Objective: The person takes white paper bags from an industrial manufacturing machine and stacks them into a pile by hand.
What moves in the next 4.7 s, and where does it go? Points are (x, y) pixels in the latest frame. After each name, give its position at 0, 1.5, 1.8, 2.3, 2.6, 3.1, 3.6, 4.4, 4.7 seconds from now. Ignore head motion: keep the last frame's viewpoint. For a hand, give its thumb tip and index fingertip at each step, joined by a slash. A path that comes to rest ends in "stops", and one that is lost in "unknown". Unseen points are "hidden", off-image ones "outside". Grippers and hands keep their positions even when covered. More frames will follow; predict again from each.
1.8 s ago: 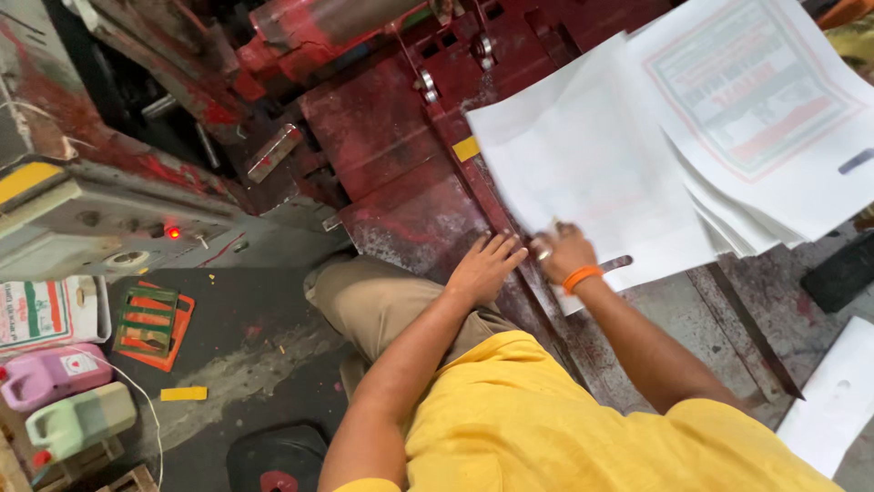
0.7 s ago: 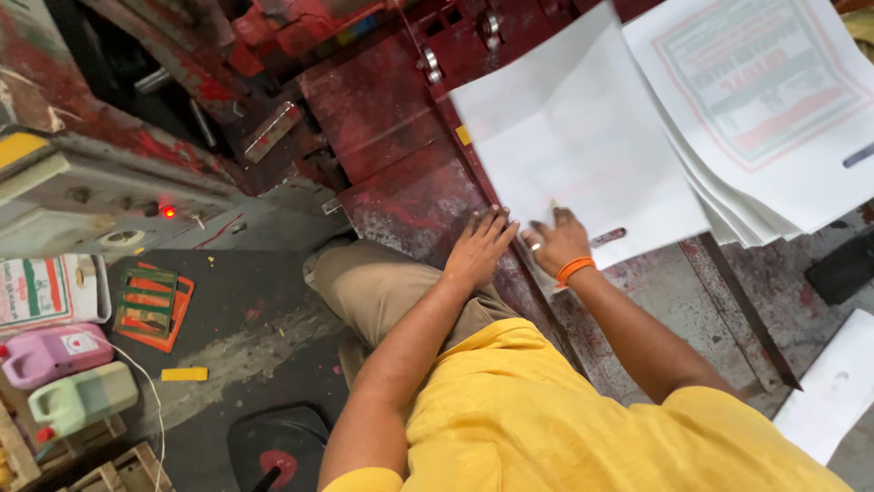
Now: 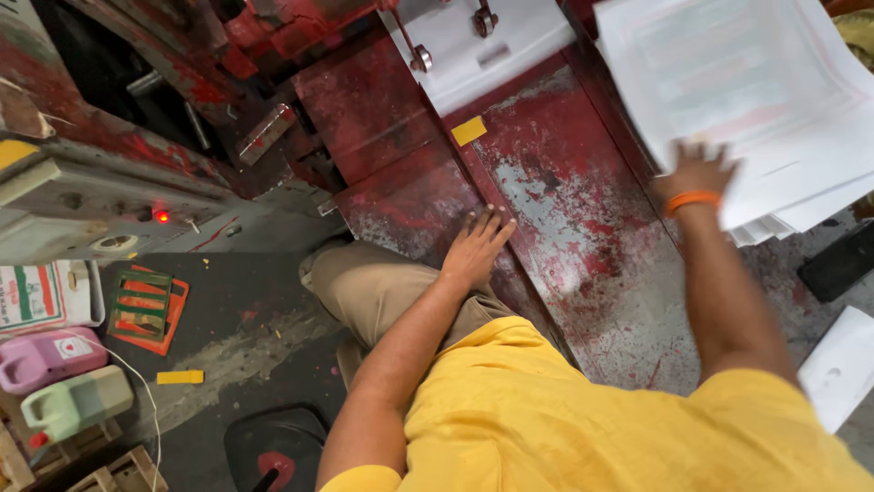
white paper bag: hidden (538, 135) (521, 107) hidden hidden hidden hidden hidden hidden
white paper bag: hidden (736, 98) (736, 98) (625, 132) (530, 131) (480, 68) hidden hidden hidden
white paper bag: hidden hidden hidden (738, 103) (738, 103) (727, 100) (525, 135) hidden hidden
white paper bag: hidden hidden hidden hidden hidden hidden (727, 108) (616, 139) (524, 122)
right hand: (652, 179)/(679, 138) (515, 236)/(507, 204) (553, 158)/(569, 127) (571, 206)/(569, 193) (507, 226)/(498, 191) (650, 177)/(685, 131) (504, 223)/(500, 193) (563, 205)/(563, 194) (505, 219)/(498, 182)

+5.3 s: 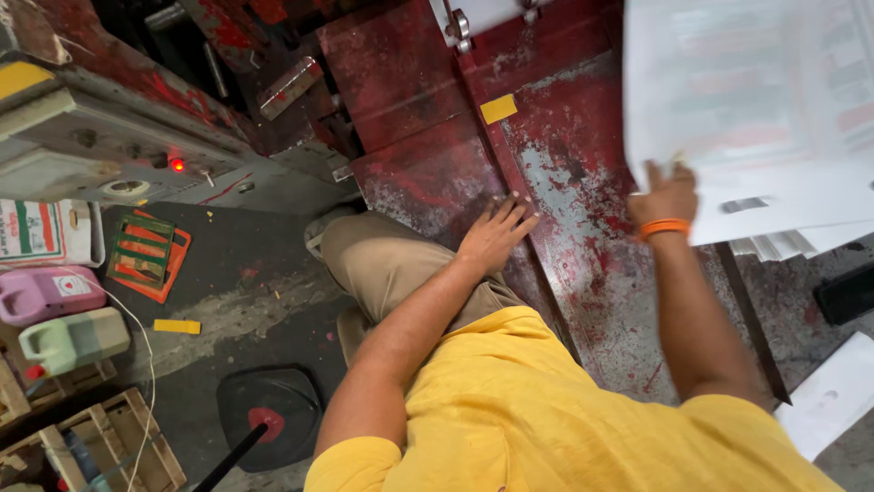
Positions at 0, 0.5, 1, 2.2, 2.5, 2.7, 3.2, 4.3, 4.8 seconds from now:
pedestal fan with black base: (265, 424) (265, 424) (265, 424) (265, 424) (265, 424) (265, 424) (265, 424) (255, 243) (188, 452)
white paper bag: (731, 109) (564, 105) (520, 21) hidden hidden hidden hidden hidden hidden
white paper bag: hidden (793, 112) (730, 96) hidden hidden hidden hidden hidden hidden
white paper bag: hidden hidden hidden (663, 133) (569, 114) (560, 91) hidden hidden hidden
white paper bag: hidden hidden hidden (810, 107) (810, 107) (810, 107) (714, 116) hidden (482, 173)
left hand: (507, 241)/(537, 213) (507, 241)/(530, 206) (505, 243)/(535, 216) (511, 235)/(550, 206) (506, 204)/(539, 166) (499, 206)/(526, 164) (493, 226)/(518, 195) (95, 191)/(51, 231) (51, 276)/(24, 309)
right hand: (645, 200)/(654, 171) (528, 205)/(526, 167) (660, 186)/(691, 145) (591, 200)/(596, 194) (526, 214)/(529, 185) (538, 173)/(545, 144) (625, 192)/(633, 170) (577, 306)/(582, 285) (504, 241)/(499, 205)

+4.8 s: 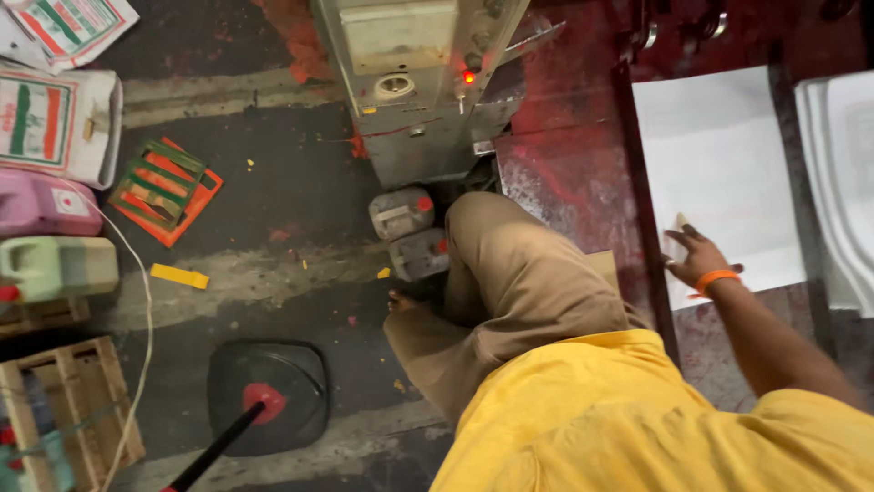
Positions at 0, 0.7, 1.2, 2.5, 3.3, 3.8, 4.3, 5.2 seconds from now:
pedestal fan with black base: (262, 403) (302, 388) (349, 370) (499, 360) stops
white paper bag: (717, 184) (750, 203) (768, 200) (785, 177) (773, 110) hidden hidden hidden
white paper bag: (852, 184) (852, 184) (852, 184) (852, 184) outside (779, 195) (833, 135) hidden
white paper bag: hidden hidden hidden hidden hidden outside outside (820, 127)
left hand: (178, 168)/(130, 196) (203, 255)/(164, 278) (244, 320)/(207, 342) (583, 221)/(579, 209) (667, 250)/(702, 229) (661, 258)/(696, 228) (726, 249)/(764, 214) (745, 200)/(792, 166)
right hand: (661, 260)/(663, 224) (679, 288)/(710, 258) (685, 303)/(718, 274) (689, 275)/(720, 251) (848, 259)/outside (695, 259)/(694, 240) (824, 230)/outside (724, 211)/(745, 180)

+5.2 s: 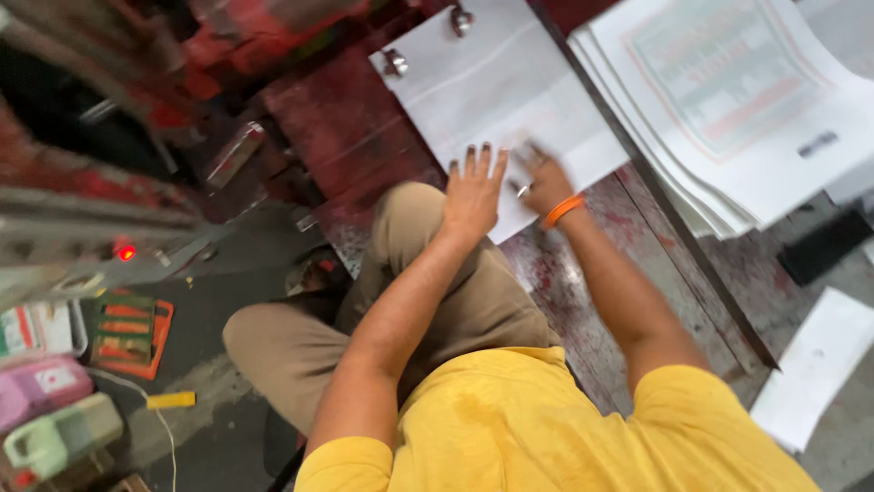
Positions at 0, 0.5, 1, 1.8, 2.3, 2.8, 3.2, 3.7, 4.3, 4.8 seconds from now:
white paper bag: (498, 109) (384, 35) hidden hidden hidden hidden hidden hidden hidden hidden
white paper bag: (727, 85) (596, 130) (485, 114) hidden hidden hidden hidden hidden hidden hidden
white paper bag: hidden (711, 89) (711, 89) (506, 145) (471, 89) hidden hidden hidden hidden hidden
white paper bag: hidden hidden hidden (682, 96) (702, 89) (509, 160) (460, 124) hidden hidden hidden
white paper bag: hidden hidden hidden hidden hidden (697, 96) (697, 96) (574, 140) (484, 125) hidden
white paper bag: hidden hidden hidden hidden hidden hidden hidden (700, 89) (700, 89) (543, 156)
left hand: (487, 193)/(502, 150) (491, 211)/(501, 161) (480, 185)/(478, 148) (473, 192)/(473, 173) (482, 209)/(480, 205) (477, 201)/(472, 167) (478, 196)/(481, 155) (480, 200)/(478, 169) (484, 204)/(478, 186) (483, 199)/(485, 164)
right hand: (514, 188)/(517, 153) (557, 208)/(560, 189) (490, 203)/(488, 165) (501, 255)/(497, 234) (648, 184)/(697, 130) (507, 260)/(503, 243) (563, 170)/(581, 146) (543, 226)/(540, 210) (586, 154)/(624, 122) (512, 237)/(513, 217)

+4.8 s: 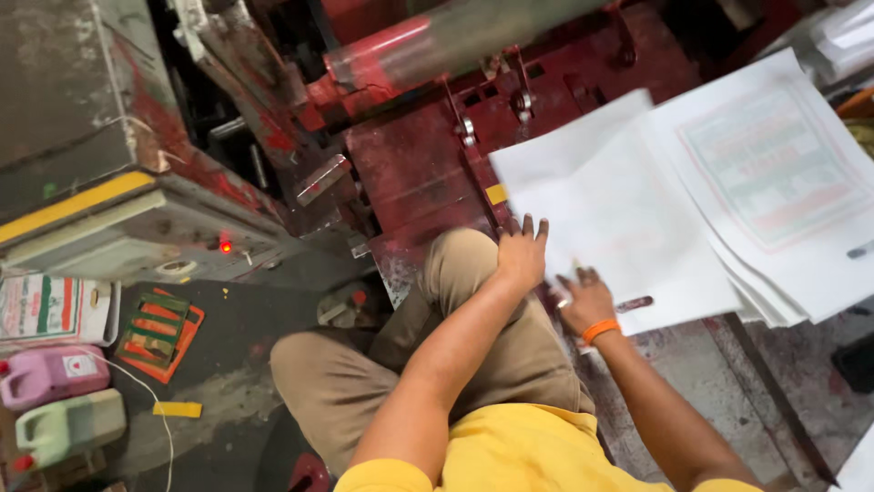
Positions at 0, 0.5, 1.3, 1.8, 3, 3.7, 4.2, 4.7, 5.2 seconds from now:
white paper bag: (608, 219) (549, 176) hidden hidden hidden hidden hidden hidden hidden
white paper bag: (772, 178) (772, 178) (564, 186) (517, 112) hidden hidden hidden hidden hidden
white paper bag: hidden hidden (759, 175) (748, 175) (499, 76) hidden hidden hidden hidden
white paper bag: hidden hidden hidden hidden (694, 194) (550, 174) hidden hidden hidden
white paper bag: hidden hidden hidden hidden hidden (762, 183) (632, 216) (557, 175) hidden
white paper bag: hidden hidden hidden hidden hidden hidden (766, 181) (766, 181) (631, 212)
left hand: (536, 252)/(541, 221) (532, 251)/(536, 224) (536, 238)/(532, 203) (535, 258)/(535, 247) (533, 242)/(531, 211) (529, 252)/(524, 234) (531, 247)/(528, 216) (530, 245)/(528, 219) (532, 251)/(530, 242)
right hand: (557, 293)/(559, 274) (615, 224)/(650, 197) (533, 277)/(535, 243) (672, 253)/(705, 211) (617, 261)/(628, 231) (615, 224)/(646, 200) (576, 282)/(573, 265) (579, 216)/(598, 189) (589, 281)/(584, 268)

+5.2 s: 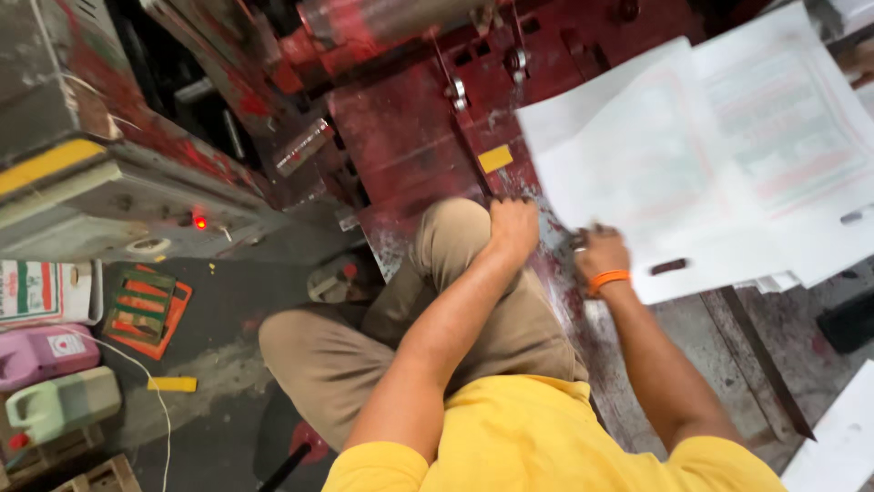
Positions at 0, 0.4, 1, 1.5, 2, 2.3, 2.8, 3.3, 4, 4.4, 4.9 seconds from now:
white paper bag: (631, 178) (557, 138) hidden hidden hidden hidden hidden hidden hidden hidden hidden
white paper bag: (785, 144) (785, 144) (663, 172) (558, 138) (462, 42) hidden hidden hidden hidden hidden hidden
white paper bag: hidden hidden (812, 133) (812, 133) (678, 160) (570, 162) (523, 108) hidden hidden hidden hidden
white paper bag: hidden hidden hidden hidden (790, 130) (790, 130) (762, 142) (580, 175) (507, 65) hidden hidden
white paper bag: hidden hidden hidden hidden hidden hidden hidden (762, 145) (735, 142) (577, 167) (523, 97)
left hand: (527, 220)/(526, 211) (530, 206)/(525, 178) (529, 217)/(527, 204) (528, 218)/(525, 183) (530, 222)/(525, 203) (528, 211)/(526, 180) (544, 219)/(562, 175) (540, 213)/(566, 170) (540, 232)/(537, 201) (537, 223)/(558, 168) (526, 221)/(531, 201)
right hand: (584, 250)/(579, 237) (528, 217)/(529, 183) (599, 250)/(598, 241) (548, 212)/(556, 182) (612, 238)/(615, 219) (532, 267)/(532, 241) (688, 224)/(734, 182) (540, 278)/(535, 255) (656, 235)/(670, 196) (538, 271)/(538, 246) (688, 233)/(738, 187)

